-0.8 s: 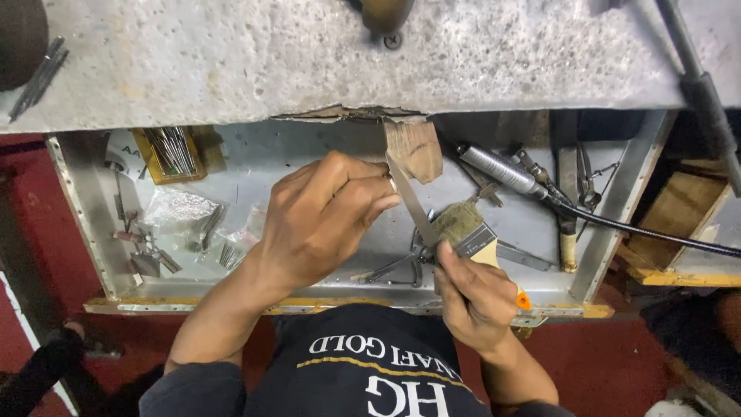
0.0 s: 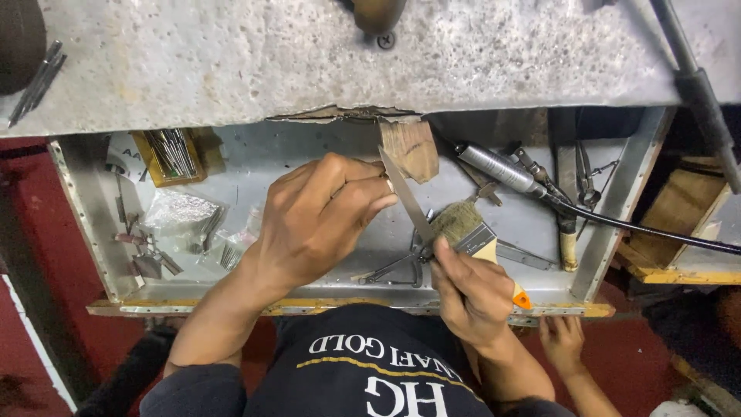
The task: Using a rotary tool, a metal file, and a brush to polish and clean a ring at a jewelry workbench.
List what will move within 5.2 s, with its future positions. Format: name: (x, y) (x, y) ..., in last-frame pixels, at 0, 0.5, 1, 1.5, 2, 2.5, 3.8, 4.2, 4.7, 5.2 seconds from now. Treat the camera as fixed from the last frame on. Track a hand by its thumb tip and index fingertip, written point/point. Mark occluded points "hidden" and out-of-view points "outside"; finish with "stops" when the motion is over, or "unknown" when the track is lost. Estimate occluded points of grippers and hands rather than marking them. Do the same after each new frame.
small gold ring: (391, 185) (391, 185) (392, 185) (395, 224) (415, 286) (418, 284) (397, 257) (378, 189) (384, 183) (383, 182)
flat metal file: (411, 203) (408, 195) (413, 206) (485, 184) (470, 203) (477, 209) (474, 191) (416, 202) (415, 201) (411, 192)
left hand: (394, 194)/(385, 186) (392, 191)/(387, 185) (392, 193)/(388, 185) (401, 238)/(391, 227) (418, 309)/(414, 293) (412, 302)/(414, 294) (399, 270)/(397, 253) (377, 200)/(376, 186) (386, 196)/(383, 183) (385, 198)/(378, 183)
right hand: (436, 260)/(440, 242) (435, 256)/(438, 237) (439, 261)/(442, 242) (459, 262)/(501, 225) (430, 268)/(436, 255) (429, 274)/(435, 262) (447, 261)/(441, 240) (426, 259)/(426, 242) (428, 253)/(430, 238) (425, 243)/(430, 234)

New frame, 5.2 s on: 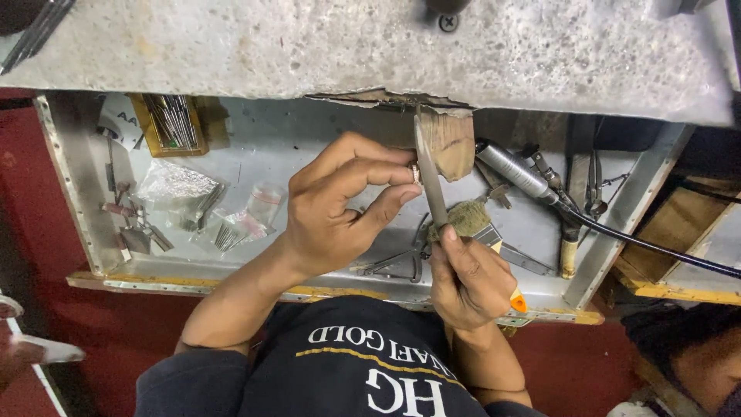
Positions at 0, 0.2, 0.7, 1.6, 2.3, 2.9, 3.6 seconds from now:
small gold ring: (416, 174) (414, 174) (416, 178) (415, 175) (414, 176) (389, 263) (310, 350)
flat metal file: (432, 185) (430, 182) (432, 189) (434, 202) (496, 213) (497, 235) hidden
silver rotary tool handpiece: (518, 175) (518, 175) (518, 175) (518, 175) (518, 175) (518, 175) (538, 178)
left hand: (416, 191)/(410, 173) (415, 189)/(409, 172) (415, 192)/(411, 175) (413, 194)/(413, 177) (411, 193)/(411, 178) (390, 285)/(389, 263) (288, 350)/(318, 351)
right hand: (440, 240)/(449, 231) (439, 237)/(447, 230) (441, 243)/(449, 232) (441, 254)/(448, 242) (472, 259)/(494, 247) (506, 247)/(513, 249) (524, 201)/(540, 182)

